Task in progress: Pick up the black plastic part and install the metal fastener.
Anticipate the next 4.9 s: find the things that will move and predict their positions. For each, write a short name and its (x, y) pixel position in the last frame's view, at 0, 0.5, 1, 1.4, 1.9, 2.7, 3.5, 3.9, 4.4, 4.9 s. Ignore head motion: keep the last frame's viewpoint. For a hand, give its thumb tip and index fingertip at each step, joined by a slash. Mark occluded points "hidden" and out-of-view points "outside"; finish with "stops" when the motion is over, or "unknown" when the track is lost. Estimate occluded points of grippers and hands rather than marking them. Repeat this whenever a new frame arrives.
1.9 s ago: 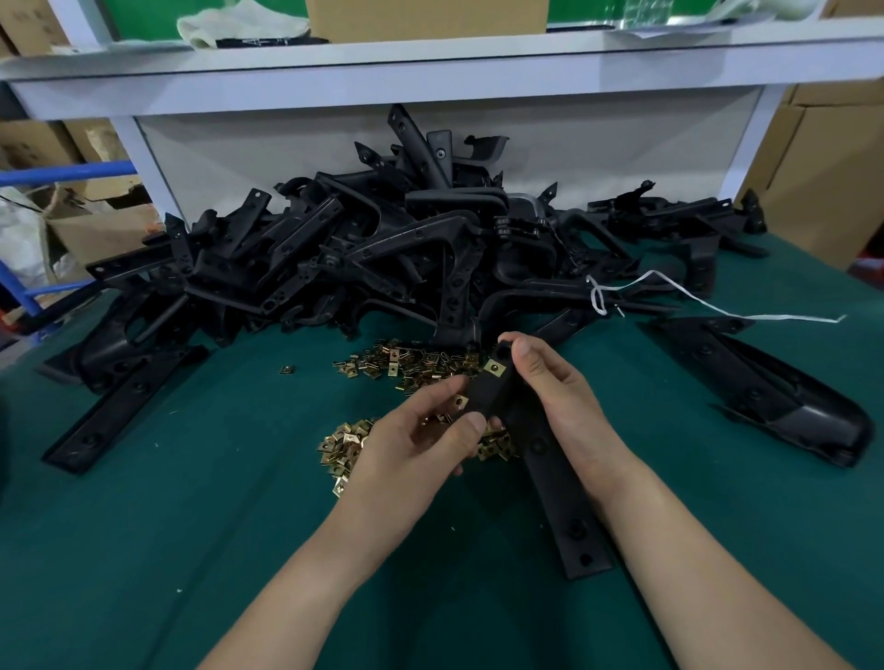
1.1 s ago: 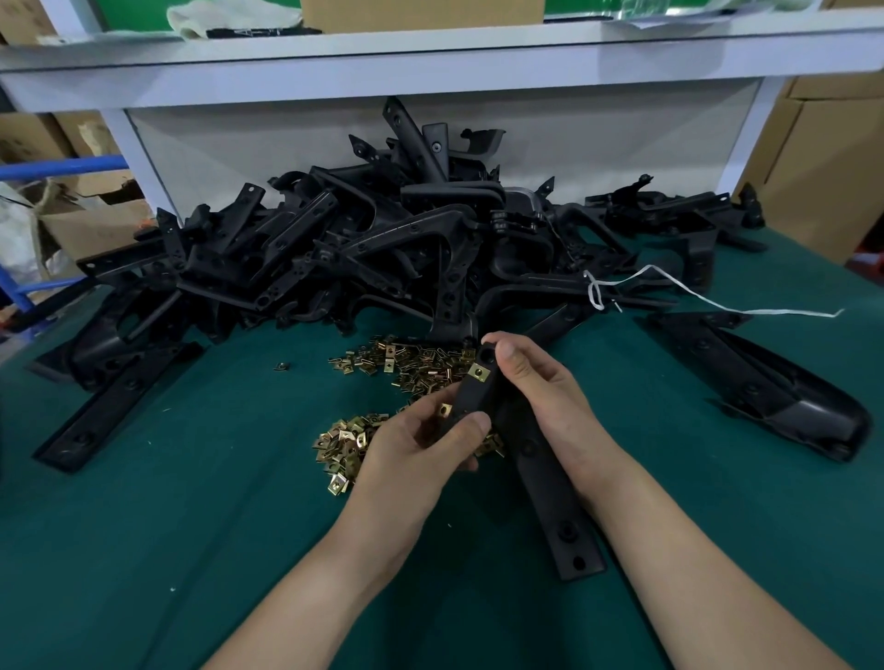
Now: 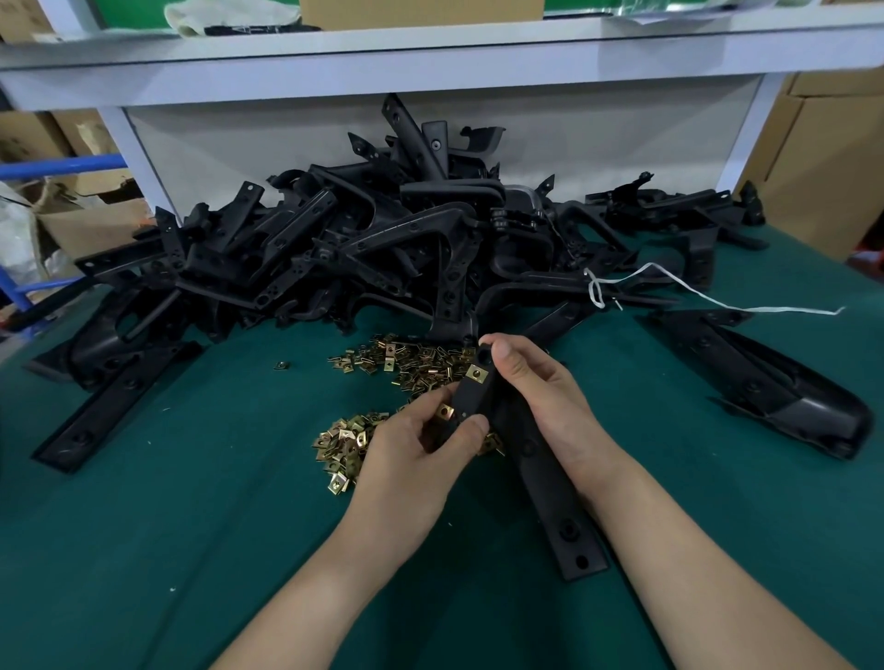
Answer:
black plastic bracket: (525, 445) (524, 446) (523, 446) (522, 446) (521, 444) (511, 441) (427, 422) (427, 426) stops
brass clip fastener: (446, 412) (447, 413) (445, 413) (450, 416) (452, 411) (453, 407) (414, 368) stops
left hand: (486, 417)/(493, 396) (485, 414)/(497, 403) (486, 418)/(484, 403) (481, 419)/(486, 424) (482, 416)/(471, 430) (483, 417)/(475, 416) (422, 383)/(419, 356) (416, 387)/(419, 357) (420, 388)/(420, 357) (430, 398)/(413, 356)
right hand: (493, 345)/(471, 342) (492, 341)/(469, 339) (490, 344)/(469, 341) (490, 344)/(466, 343) (494, 335)/(469, 335) (506, 335)/(475, 331) (448, 386)/(450, 347) (443, 389)/(454, 358) (440, 396)/(451, 365) (447, 390)/(463, 355)

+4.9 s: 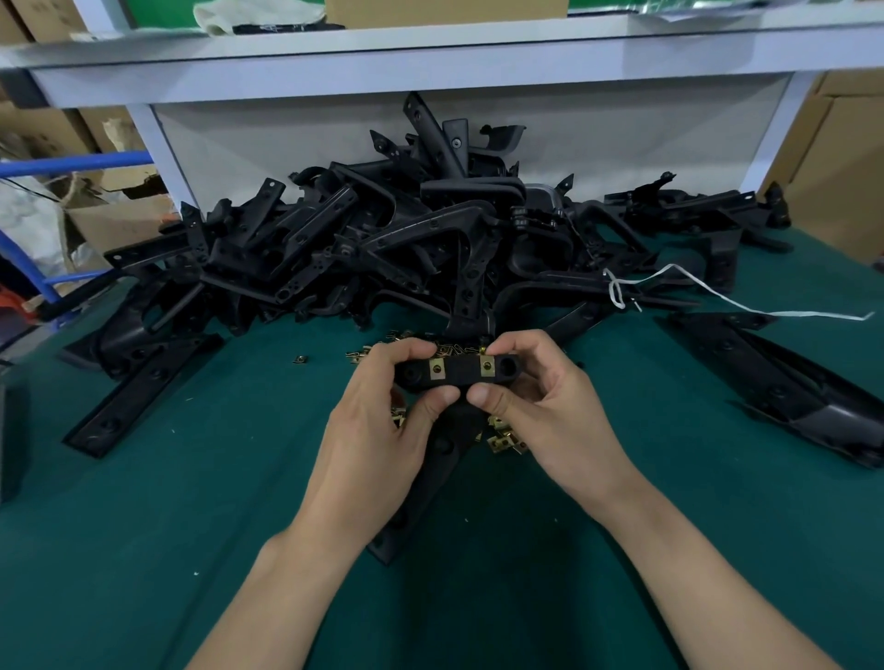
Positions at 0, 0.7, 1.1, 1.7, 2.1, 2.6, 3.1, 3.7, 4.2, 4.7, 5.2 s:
black plastic bracket: (450, 426) (453, 428) (453, 428) (454, 425) (451, 422) (448, 423) (451, 422) (481, 437) (482, 440) stops
brass clip fastener: (438, 369) (439, 373) (437, 374) (440, 370) (438, 371) (436, 372) (440, 372) (473, 397) (472, 400) stops
left hand: (451, 394)/(435, 351) (447, 391)/(436, 358) (446, 391)/(439, 362) (452, 389)/(440, 351) (446, 384)/(436, 355) (435, 390)/(443, 357) (449, 389)/(439, 344) (464, 409)/(479, 366) (466, 404)/(479, 368) (470, 406)/(484, 372) (463, 410)/(490, 366)
right hand: (468, 386)/(484, 352) (468, 394)/(482, 358) (463, 393)/(478, 357) (472, 393)/(483, 352) (472, 398)/(481, 358) (466, 400)/(475, 362) (469, 398)/(480, 370) (500, 362)/(468, 393) (502, 365)/(468, 392) (496, 371)/(468, 397) (496, 370)/(469, 396)

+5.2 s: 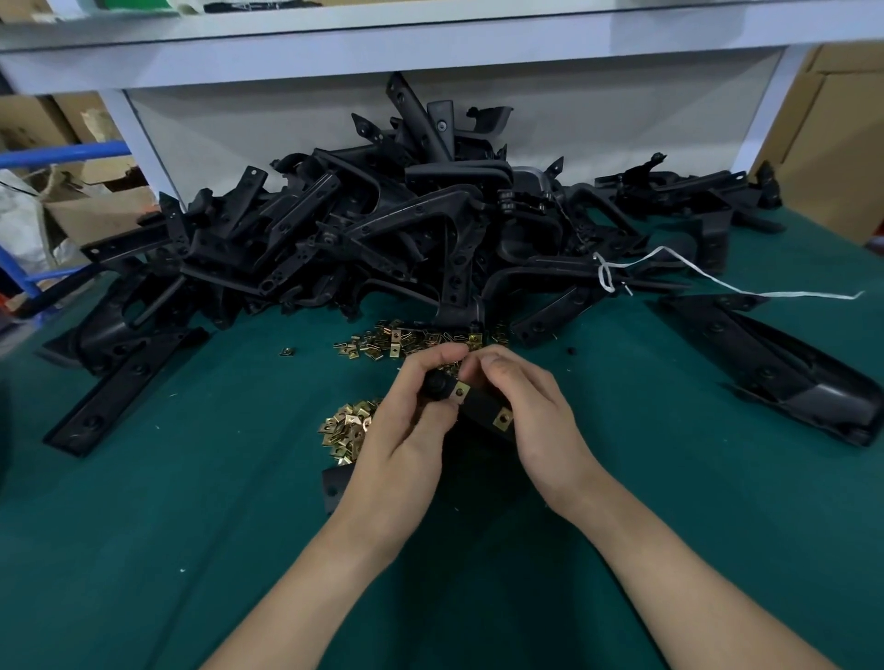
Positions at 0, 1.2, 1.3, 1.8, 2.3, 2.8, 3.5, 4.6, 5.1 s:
black plastic bracket: (472, 431) (467, 445) (468, 447) (466, 451) (463, 450) (463, 453) (467, 393) (425, 327) (415, 330)
brass clip fastener: (460, 392) (464, 391) (464, 392) (464, 392) (465, 394) (463, 400) (450, 383) (422, 386) (413, 388)
left hand: (449, 398)/(475, 353) (455, 384)/(461, 411) (457, 387)/(464, 413) (465, 387)/(470, 420) (470, 412)/(473, 380) (468, 419)/(469, 390) (453, 396)/(462, 369) (434, 395)/(432, 372) (408, 399)/(420, 390)
right hand: (483, 357)/(456, 385) (529, 338)/(491, 352) (531, 340)/(493, 350) (528, 342)/(494, 353) (531, 332)/(496, 351) (528, 333)/(493, 356) (523, 338)/(495, 334) (469, 384)/(467, 303) (464, 391)/(449, 339)

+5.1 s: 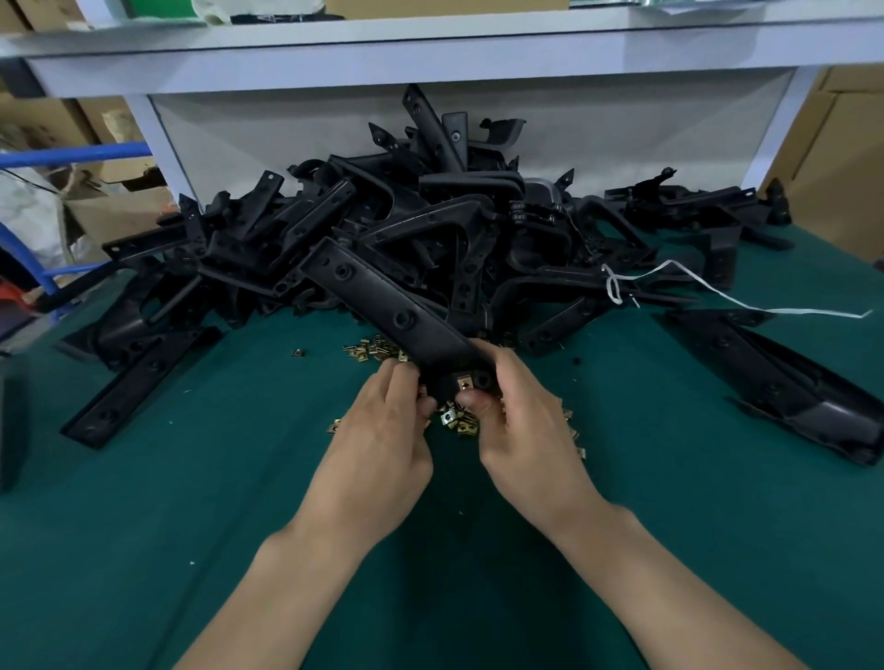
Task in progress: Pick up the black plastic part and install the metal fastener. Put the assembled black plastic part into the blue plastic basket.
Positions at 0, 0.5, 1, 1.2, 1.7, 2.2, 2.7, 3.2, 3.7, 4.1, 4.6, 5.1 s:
black plastic bracket: (425, 336) (419, 340) (446, 313) (447, 310) (656, 447) outside outside hidden hidden hidden hidden hidden
brass clip fastener: (421, 392) (427, 386) (433, 378) (423, 375) (577, 270) outside outside hidden hidden hidden hidden hidden
black plastic bracket: (443, 215) (443, 215) (443, 215) (443, 215) (443, 215) (443, 215) (443, 215) (443, 215) (443, 215) (443, 215) (443, 215) (420, 252)
left hand: (417, 403)/(429, 394) (428, 404)/(436, 395) (443, 391)/(433, 347) (441, 375)/(439, 347) (609, 302)/(603, 243) outside outside outside (440, 486)/(400, 418) (431, 415)/(381, 365) (386, 252)/(392, 280) (335, 204)/(351, 222)
right hand: (471, 397)/(459, 345) (470, 396)/(457, 328) (478, 370)/(492, 302) (480, 362)/(480, 294) (667, 282)/(680, 156) outside outside outside (521, 466)/(543, 405) (441, 403)/(466, 352) (449, 379)/(459, 340) (470, 366)/(475, 332)

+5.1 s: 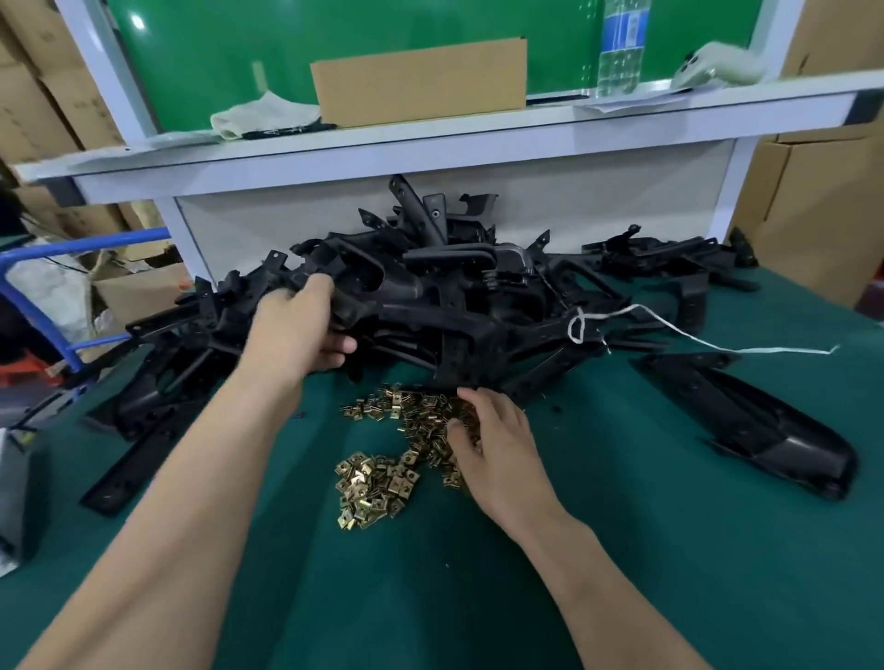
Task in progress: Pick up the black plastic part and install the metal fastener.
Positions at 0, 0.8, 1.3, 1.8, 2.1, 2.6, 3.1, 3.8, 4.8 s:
black plastic bracket: (407, 315) (490, 482) (488, 475) (510, 404) (506, 404) (484, 408) (486, 407) stops
left hand: (324, 285)/(339, 298) (413, 498)/(465, 451) (434, 501)/(460, 457) (415, 458)/(375, 414) (422, 475)/(396, 444) (418, 460)/(406, 457) (391, 432)/(398, 460) (404, 418)/(426, 413) (421, 431)/(433, 410)
right hand: (453, 420)/(458, 387) (505, 444)/(479, 433) (499, 462)/(471, 427) (510, 452)/(522, 383) (515, 463)/(525, 397) (506, 467)/(505, 404) (501, 463)/(504, 401) (490, 446)/(496, 390) (481, 429)/(494, 384)

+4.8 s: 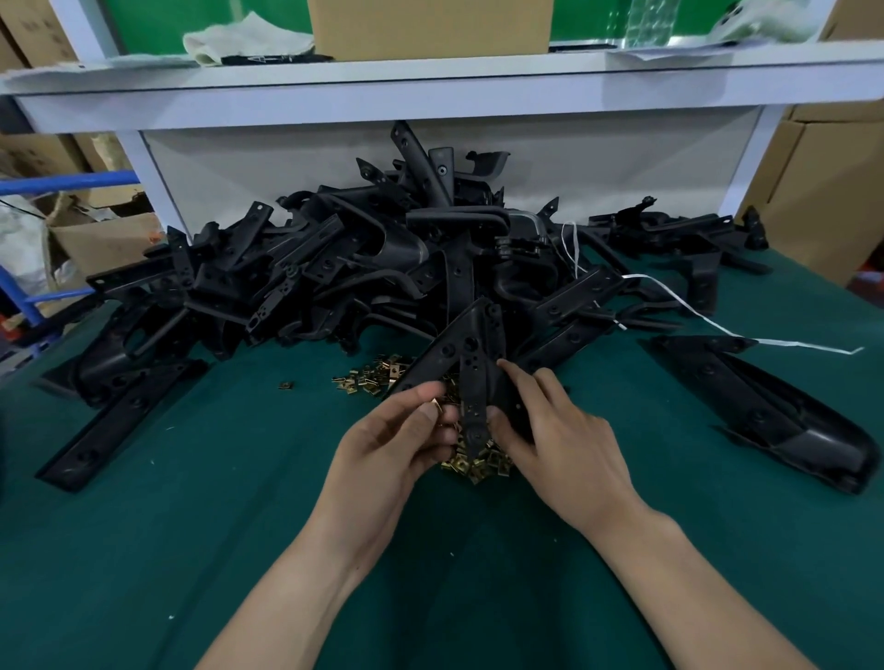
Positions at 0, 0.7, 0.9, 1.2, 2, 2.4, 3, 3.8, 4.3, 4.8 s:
black plastic bracket: (489, 377) (492, 377) (492, 379) (493, 379) (496, 377) (494, 378) (487, 382) (482, 385) (477, 384) (453, 395)
brass clip fastener: (437, 406) (451, 409) (455, 408) (457, 407) (454, 405) (458, 408) (459, 416) (461, 420) (445, 416) (421, 433)
left hand: (430, 411)/(441, 389) (446, 418)/(456, 387) (448, 416)/(456, 389) (453, 417)/(461, 391) (440, 403)/(460, 424) (443, 405)/(463, 424) (444, 409)/(459, 435) (449, 407)/(463, 441) (462, 415)/(457, 426) (456, 419)/(429, 469)
right hand: (491, 410)/(506, 361) (493, 407)/(505, 359) (493, 407)/(505, 358) (494, 407)/(504, 356) (495, 404)/(505, 356) (493, 408)/(504, 357) (488, 414)/(498, 359) (486, 414)/(499, 363) (484, 410)/(499, 360) (464, 425)/(481, 372)

